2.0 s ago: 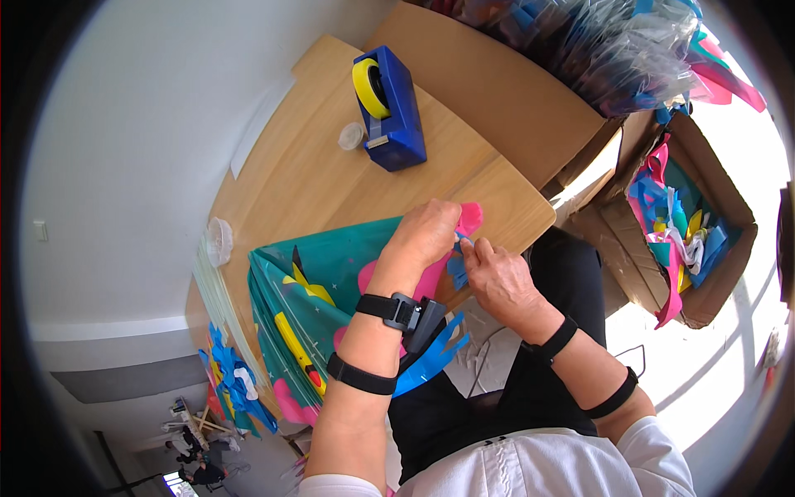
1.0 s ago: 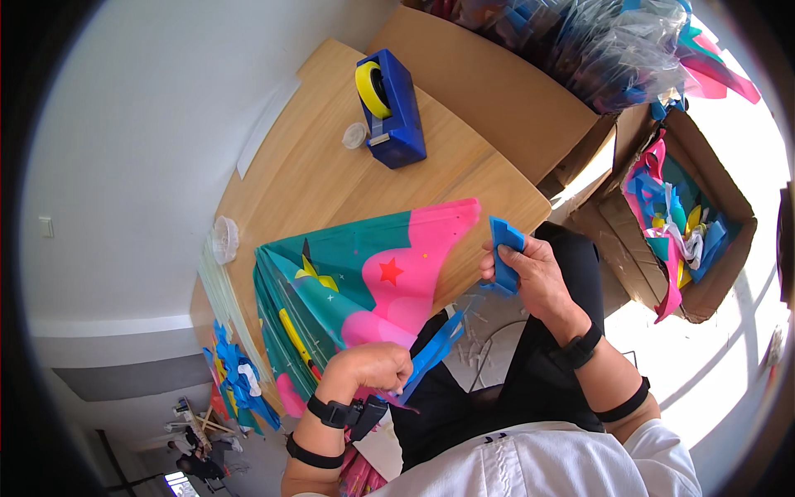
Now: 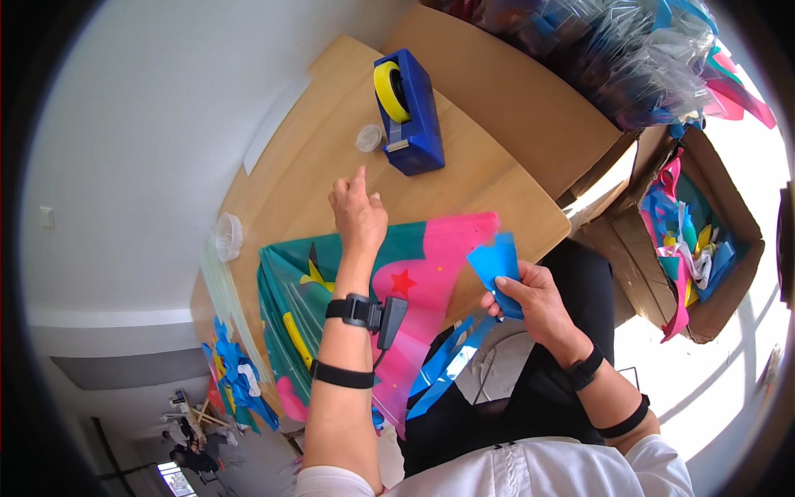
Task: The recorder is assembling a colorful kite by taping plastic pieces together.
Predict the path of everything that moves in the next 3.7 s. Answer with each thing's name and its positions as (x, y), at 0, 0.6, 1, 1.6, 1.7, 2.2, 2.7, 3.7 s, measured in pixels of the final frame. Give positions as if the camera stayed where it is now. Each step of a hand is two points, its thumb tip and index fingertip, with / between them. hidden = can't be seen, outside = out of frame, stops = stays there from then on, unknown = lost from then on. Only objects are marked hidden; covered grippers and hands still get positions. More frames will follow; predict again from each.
bunch of blue plastic strips: (499, 273) (498, 262) (496, 273) (497, 286) (497, 291) (486, 274) stops
left hand: (370, 197)/(364, 168) (397, 188)/(388, 195) (469, 264)/(465, 268) (470, 276)/(461, 282) (471, 275)/(463, 283) (474, 254)/(468, 257) (461, 271)/(470, 246) (467, 276)/(473, 249)

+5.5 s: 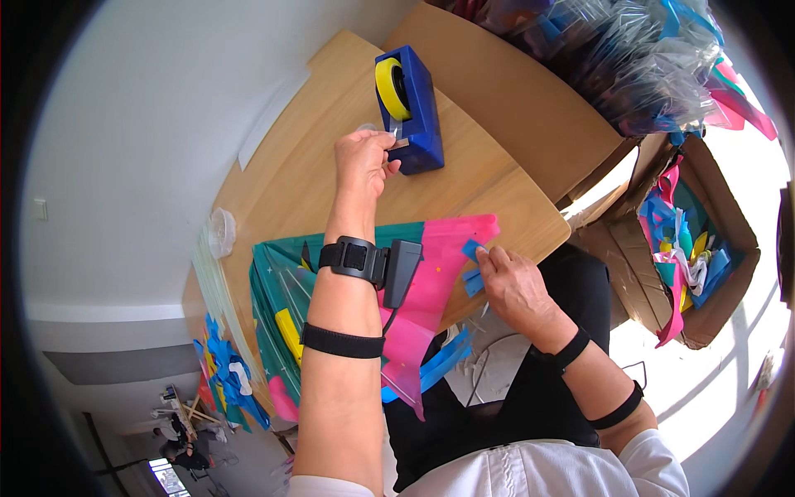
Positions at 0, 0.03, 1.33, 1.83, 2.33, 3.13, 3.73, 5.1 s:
bunch of blue plastic strips: (473, 273) (473, 273) (474, 274) (472, 274) (472, 275) (485, 324) (502, 284) (472, 281)
teal and pink kite sheets: (311, 298) (311, 298) (311, 298) (311, 298) (311, 298) (338, 305) (348, 304) (342, 299)
left hand: (392, 133)/(390, 134) (393, 132)/(390, 133) (465, 243)/(459, 240) (466, 241)/(463, 232) (458, 227)/(439, 219) (422, 314)/(435, 300) (420, 336)/(417, 337) (457, 250)/(449, 252)
right hand: (492, 277)/(486, 251) (491, 277)/(486, 251) (490, 277)/(486, 251) (489, 274)/(485, 252) (490, 278)/(486, 253) (500, 318)/(484, 295) (494, 286)/(486, 283) (493, 285)/(480, 270)

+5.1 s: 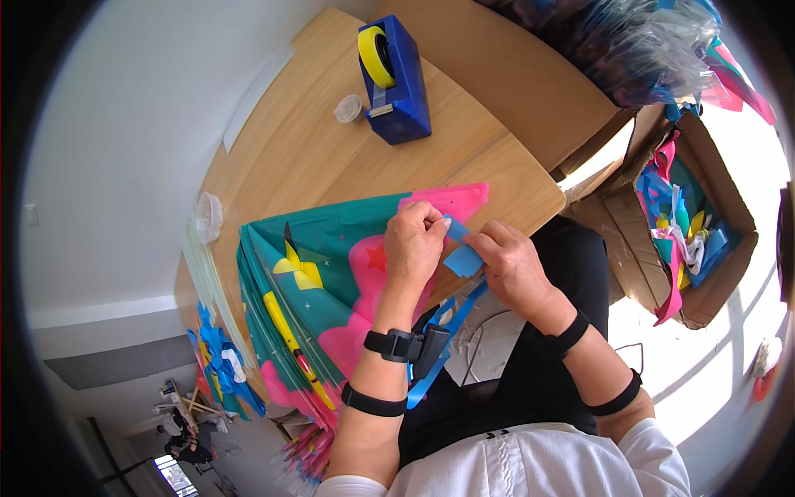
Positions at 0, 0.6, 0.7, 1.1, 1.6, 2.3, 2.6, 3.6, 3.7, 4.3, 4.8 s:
bunch of blue plastic strips: (462, 253) (455, 248) (455, 247) (454, 247) (455, 248) (455, 247) (455, 247) (456, 253) (456, 254) (452, 297) (503, 260)
teal and pink kite sheets: (330, 277) (330, 277) (330, 277) (330, 277) (330, 277) (330, 277) (330, 277) (330, 277) (330, 277) (307, 286) (332, 286)
left hand: (446, 222)/(438, 224) (449, 216)/(436, 221) (447, 215)/(434, 221) (370, 131)/(370, 128) (370, 101)/(368, 102) (377, 125)/(376, 133) (386, 129)/(387, 134) (444, 213)/(439, 206) (440, 207)/(433, 196) (426, 233)/(427, 211) (361, 370)/(364, 367)
right hand: (484, 258)/(471, 241) (475, 251)/(467, 226) stops

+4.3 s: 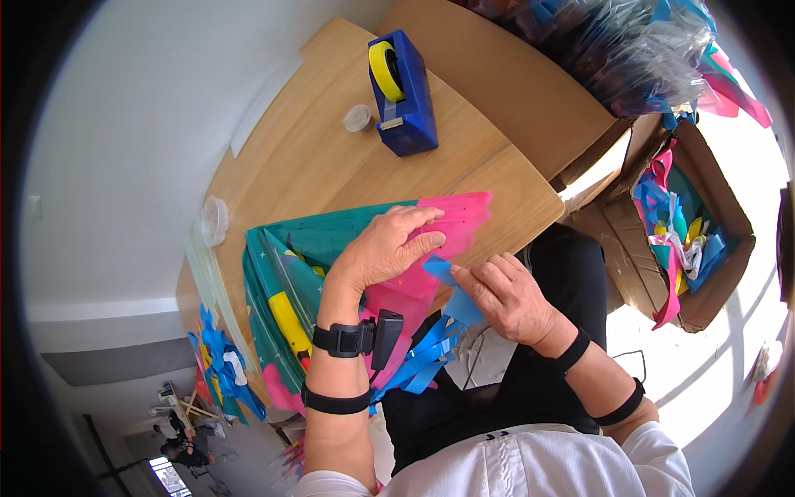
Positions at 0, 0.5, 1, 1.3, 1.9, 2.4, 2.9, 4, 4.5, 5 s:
bunch of blue plastic strips: (458, 298) (508, 265) (481, 273) (486, 272) (478, 261) (491, 261) (468, 257) stops
teal and pink kite sheets: (318, 286) (340, 288) stops
left hand: (435, 238)/(436, 217) (367, 371)/(371, 367) (449, 273)/(443, 271) (462, 261)/(455, 264) (457, 238)/(453, 243) (462, 261)/(455, 258) (459, 231)/(450, 234) (459, 222)/(444, 227) (376, 120)/(378, 120) (384, 113)/(383, 117)
right hand: (479, 298)/(463, 269) (493, 252)/(481, 255) (471, 276)/(462, 270) (482, 268)/(473, 263) (488, 264)/(480, 245) (502, 261)/(494, 237) (485, 264)/(477, 240) (482, 256)/(479, 232) (481, 261)/(481, 239) (480, 254)/(478, 232)

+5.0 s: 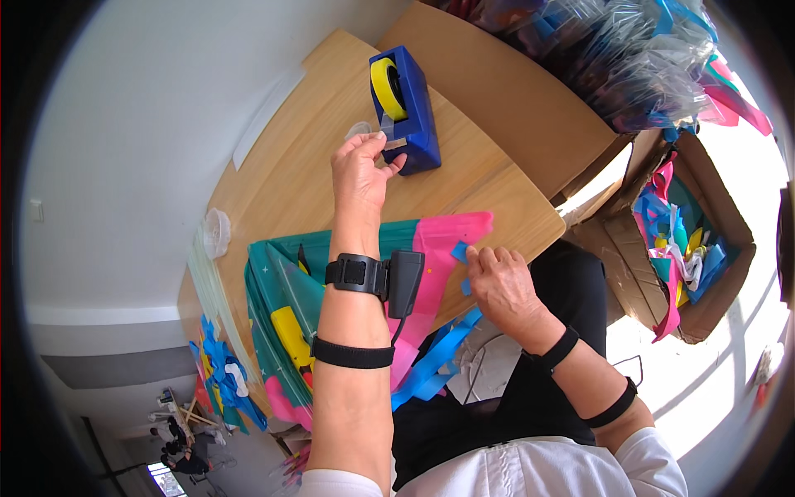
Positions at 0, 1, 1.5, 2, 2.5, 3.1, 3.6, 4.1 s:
bunch of blue plastic strips: (466, 271) (467, 273) (466, 276) (470, 281) (519, 285) (480, 288) (485, 271) (484, 258)
teal and pink kite sheets: (317, 298) (317, 298) (317, 298) (317, 298) (343, 305) (325, 298) stops
left hand: (381, 132)/(380, 136) (453, 230)/(449, 233) (455, 240)/(452, 237) (408, 236)/(396, 225) (382, 356)/(391, 353) (471, 282)/(465, 290) (349, 178)/(349, 152) (434, 218)/(424, 225)
right hand: (478, 273)/(476, 251) (480, 275)/(477, 253) (478, 276)/(477, 257) (484, 286)/(473, 255) (507, 284)/(494, 259) (463, 300)/(455, 294) (479, 278)/(477, 285) (480, 261)/(475, 267)

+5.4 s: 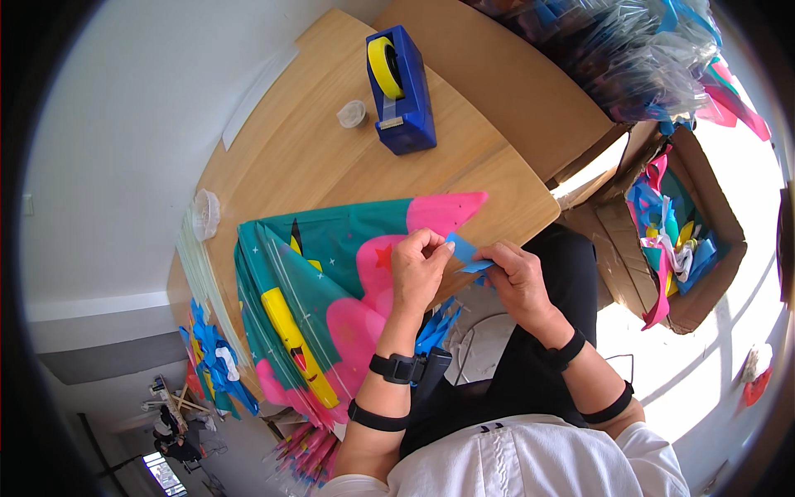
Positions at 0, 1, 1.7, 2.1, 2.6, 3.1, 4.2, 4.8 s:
bunch of blue plastic strips: (468, 257) (463, 244) (461, 244) (462, 244) (461, 245) (462, 245) (457, 274) (498, 250)
teal and pink kite sheets: (329, 283) (329, 283) (329, 283) (329, 283) (329, 283) (329, 283) (313, 286) (333, 289)
left hand: (451, 245)/(444, 249) (442, 213)/(433, 215) (384, 113)/(384, 115) (380, 117)/(383, 126) (394, 135)/(396, 138) (447, 217)/(441, 217) (427, 213)/(432, 190) (411, 377)/(402, 372)
right hand: (488, 270)/(479, 258) (481, 250)/(475, 225) (479, 251)/(472, 225) (480, 251)/(472, 224) (479, 252)/(472, 226) (477, 249)/(473, 227) (479, 279)/(460, 247) (490, 247)/(480, 241)

